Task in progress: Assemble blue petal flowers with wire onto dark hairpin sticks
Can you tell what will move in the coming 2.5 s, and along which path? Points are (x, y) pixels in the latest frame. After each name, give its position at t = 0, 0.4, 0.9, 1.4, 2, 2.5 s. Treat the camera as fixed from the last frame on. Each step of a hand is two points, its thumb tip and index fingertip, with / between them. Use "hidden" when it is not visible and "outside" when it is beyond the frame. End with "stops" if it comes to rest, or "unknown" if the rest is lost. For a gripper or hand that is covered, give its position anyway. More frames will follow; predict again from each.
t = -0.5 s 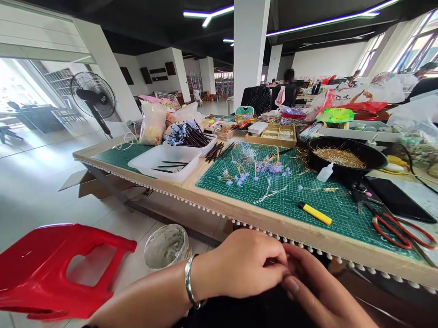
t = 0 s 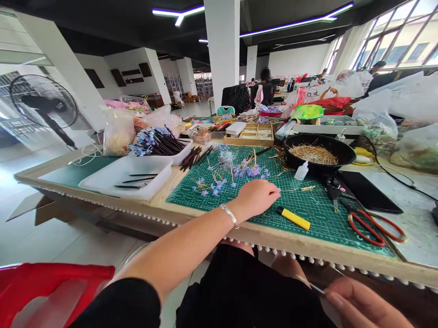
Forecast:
small blue petal flower: (279, 190) (292, 212) (324, 262) (323, 295) (326, 306) (330, 321)
thin silver wire: hidden hidden hidden (315, 254) (353, 306) outside
left hand: (279, 195)/(276, 201) (295, 178)/(291, 182) (327, 265)/(326, 270) (310, 311)/(318, 309) outside outside

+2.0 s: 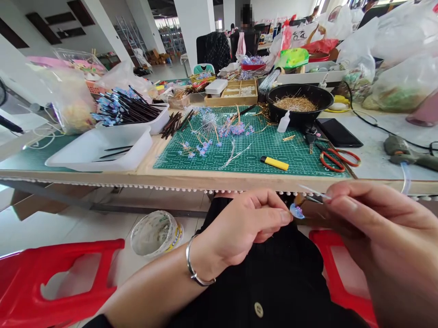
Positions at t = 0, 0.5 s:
thin silver wire: (315, 191) (294, 226)
left hand: (302, 216)/(283, 218) (296, 229)/(296, 231)
right hand: (330, 201)/(329, 200) (322, 227)/(303, 226)

